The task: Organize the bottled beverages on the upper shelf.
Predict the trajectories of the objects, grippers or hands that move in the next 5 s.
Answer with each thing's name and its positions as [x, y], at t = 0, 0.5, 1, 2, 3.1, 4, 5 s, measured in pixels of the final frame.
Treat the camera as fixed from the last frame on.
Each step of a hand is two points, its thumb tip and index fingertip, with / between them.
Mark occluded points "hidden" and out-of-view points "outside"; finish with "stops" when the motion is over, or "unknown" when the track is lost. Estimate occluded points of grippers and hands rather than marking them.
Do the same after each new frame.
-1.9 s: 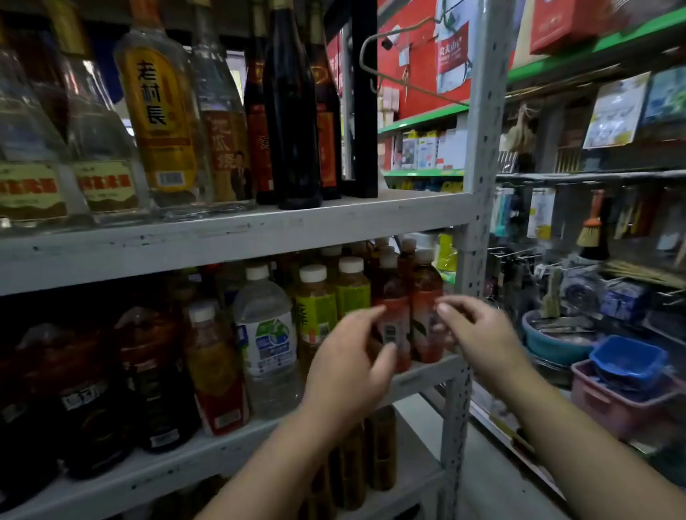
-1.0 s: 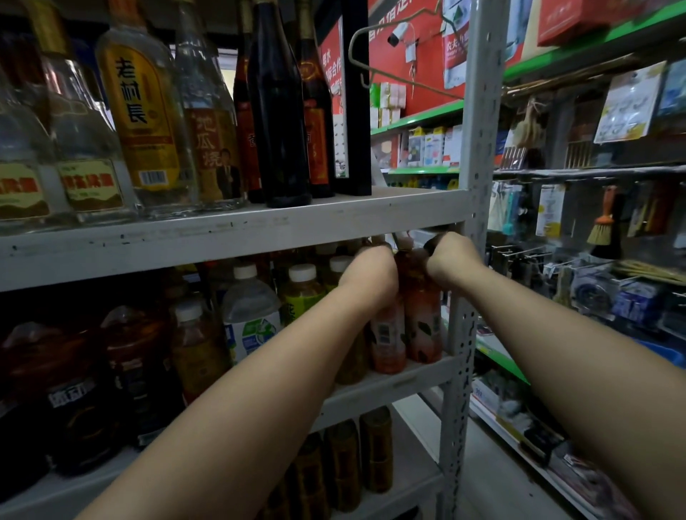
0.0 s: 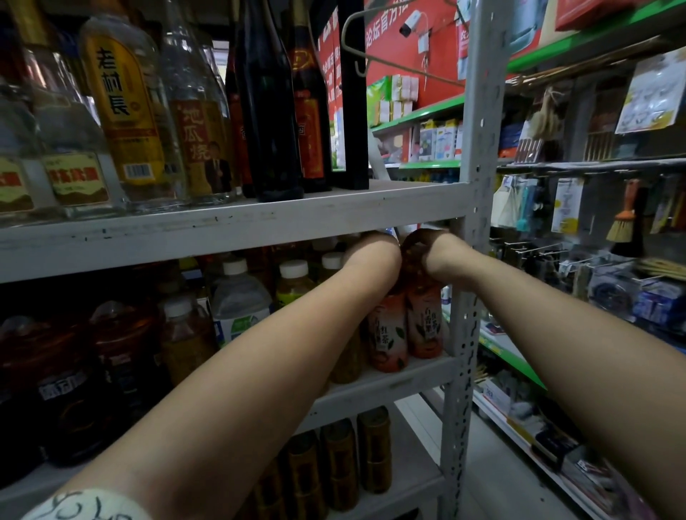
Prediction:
peach-label tea bottle: [387, 316] [390, 317] [392, 317] [362, 301] stops
green-label tea bottle: [344, 338] [344, 338] [344, 338] [344, 338] [346, 321] [350, 316] [338, 315]
green-label tea bottle: [295, 292] [295, 292] [295, 292] [295, 292] [294, 334] [308, 322] [303, 325]
left hand: [395, 258]/[385, 242] [388, 271]/[387, 246] [393, 262]/[385, 252] [313, 268]/[305, 252] [309, 272]/[300, 274] [305, 273]/[302, 278] [299, 278]/[297, 266]
right hand: [421, 256]/[404, 249] [415, 261]/[413, 250] [407, 260]/[399, 242] [369, 257]/[373, 262] [329, 262]/[334, 251] [331, 262]/[335, 247] [330, 264]/[326, 252]

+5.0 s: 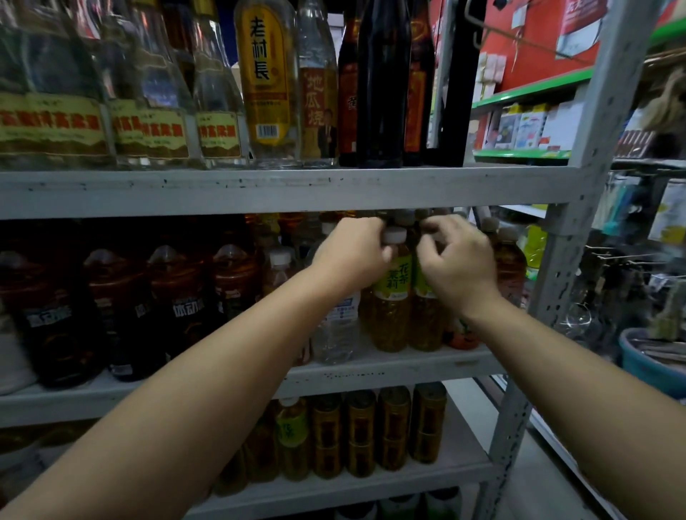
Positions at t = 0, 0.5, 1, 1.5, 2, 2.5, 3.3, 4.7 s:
clear bottle with blue label: [336, 306] [329, 295] [337, 294] [332, 298] [332, 291] stops
iced tea bottle with red and yellow label: [283, 281] [283, 281] [283, 281] [283, 281] [283, 281] [275, 310] stops
dark energy drink bottle: [236, 289] [236, 289] [236, 289] [236, 289] [236, 289] [236, 289] [227, 301] [228, 298]
left hand: [393, 244]/[390, 233] [261, 276]/[257, 251] [283, 276]/[274, 236] [285, 291]/[279, 242] [193, 288]/[195, 270] [140, 300]/[144, 285] [183, 252]/[139, 233] [175, 249]/[167, 248]
right hand: [425, 234]/[421, 222] [319, 236]/[331, 236] [327, 241]/[344, 238] [311, 255]/[335, 242] [248, 256]/[283, 247] [269, 253]/[265, 250] [186, 253]/[220, 233] [204, 250]/[221, 245]

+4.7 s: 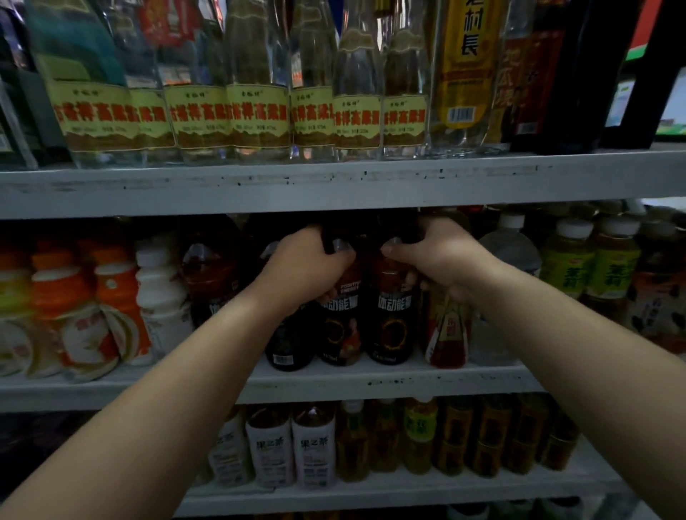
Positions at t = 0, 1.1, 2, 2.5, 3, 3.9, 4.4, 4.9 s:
dark energy drink bottle: [340, 296] [293, 298] stops
dark energy drink bottle: [285, 306] [285, 306] [268, 301] [253, 301] [251, 299] [230, 304] [129, 293] [129, 293]
dark energy drink bottle: [211, 284] [211, 284] [212, 301] [211, 300] [214, 299] [208, 304] [187, 315] [187, 315]
white milk drink bottle: [163, 300] [163, 300] [163, 300] [163, 300] [163, 300] [163, 300] [163, 300] [149, 316]
left hand: [352, 244]/[338, 242] [178, 255]/[175, 240] [206, 251]/[205, 243] [222, 256]/[205, 248] [229, 259]/[219, 247] [210, 278]/[201, 238] [29, 280]/[31, 252] [51, 289]/[50, 235]
right hand: [381, 244]/[391, 239] [302, 272]/[314, 246] [233, 256]/[272, 234] [227, 269]/[263, 235] [231, 267]/[269, 222] [251, 254]/[275, 212] [114, 279]/[135, 233] [107, 252]/[139, 245]

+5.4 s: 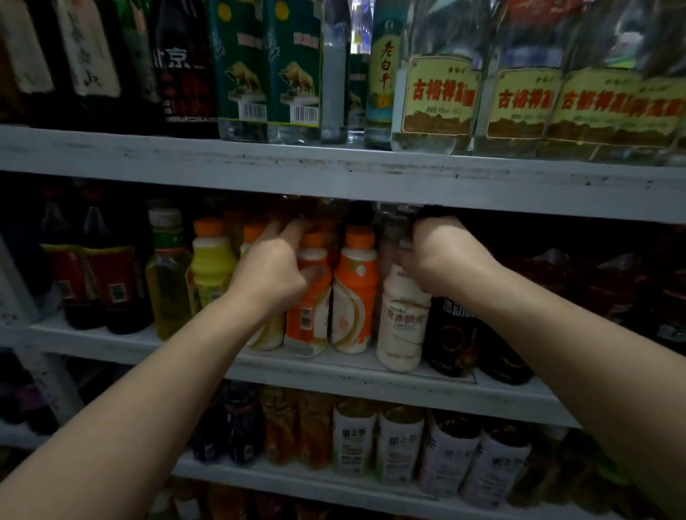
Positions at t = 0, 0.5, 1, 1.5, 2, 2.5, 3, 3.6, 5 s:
orange and white milk drink bottle: [355, 291] [352, 292] [348, 299] [354, 300] [352, 297] [352, 298] [335, 286] stops
yellow and white milk drink bottle: [260, 292] [260, 292] [260, 292] [260, 292] [260, 292] [260, 292] [254, 285] [250, 291] [228, 289]
left hand: [321, 265]/[312, 218] [319, 252]/[306, 217] [316, 239]/[319, 223] [327, 243]/[321, 230] [317, 239]/[317, 217] [332, 268]/[309, 211] [202, 254]/[204, 230] [214, 229]/[202, 218] [231, 237]/[232, 224]
right hand: [392, 243]/[412, 255] [335, 228]/[368, 233] [362, 241]/[343, 225] [352, 244]/[353, 232] [346, 242]/[345, 228] [346, 244]/[348, 226] [248, 228]/[262, 219] [251, 228]/[243, 219] [235, 233]/[253, 225]

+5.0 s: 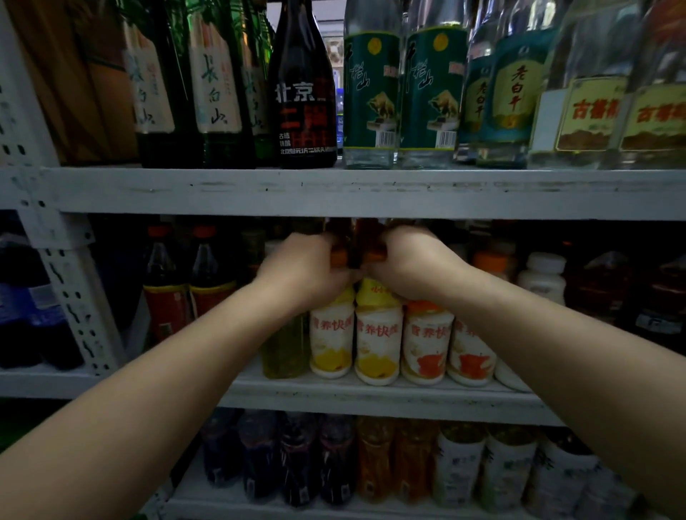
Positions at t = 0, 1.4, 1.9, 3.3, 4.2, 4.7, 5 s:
yellow and white milk drink bottle: [378, 319] [320, 322] stops
yellow and white milk drink bottle: [332, 315] hidden [316, 313] stops
square jasmine tea bottle with green neck: [284, 322] [271, 308] stops
dark herbal tea bottle with red cap: [211, 281] [211, 281] [211, 281] [221, 299] [230, 300] [227, 293] [227, 293]
dark herbal tea bottle with red cap: [165, 289] [165, 289] [165, 289] [173, 298] [175, 300] [177, 291] [177, 291]
left hand: [356, 265]/[348, 251] [300, 337]/[262, 308] [294, 353]/[252, 314] [172, 324]/[168, 297] [184, 343]/[176, 308] [145, 433]/[146, 416] [205, 430]/[195, 399]
right hand: [359, 260]/[370, 251] [268, 250]/[261, 238] [238, 241]/[262, 240] [199, 243]/[203, 240] [204, 232]/[215, 234] [222, 354]/[225, 322] [248, 467]/[253, 431]

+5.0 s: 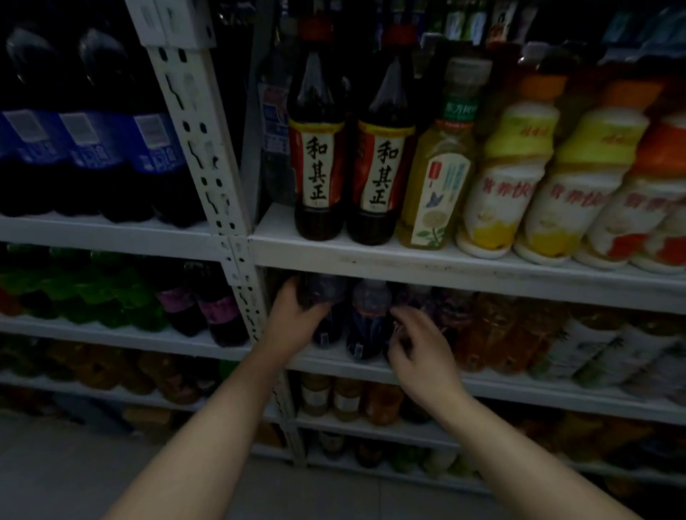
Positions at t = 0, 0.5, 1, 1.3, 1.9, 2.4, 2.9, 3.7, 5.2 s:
purple sports drink bottle: [408, 322] [408, 322] [408, 322] [408, 322] [408, 322] [411, 325] [411, 327] [416, 325] [428, 328]
purple sports drink bottle: [453, 322] [453, 322] [453, 322] [453, 322] [453, 322] [463, 334] [463, 336] [484, 328] [484, 328]
orange sports drink bottle: [482, 335] [482, 335] [482, 335] [482, 335] [482, 335] [482, 335] [482, 335] [482, 335] [500, 335]
orange sports drink bottle: [522, 340] [522, 340] [522, 340] [522, 340] [522, 340] [522, 340] [522, 340] hidden [543, 341]
left hand: [334, 297]/[315, 268] [349, 289]/[337, 268] [340, 299]/[331, 271] [335, 292]/[323, 268] [334, 289]/[328, 272] [425, 324]/[408, 292] [436, 305]/[414, 299] [434, 320]/[412, 281] [526, 306]/[499, 301]
right hand: [389, 333]/[387, 302] [362, 286]/[370, 293] [357, 285]/[368, 285] [359, 284]/[367, 276] [475, 319]/[466, 300] [444, 294]/[468, 311] [459, 298]/[459, 293] [492, 311]/[484, 298] [552, 311]/[549, 299]

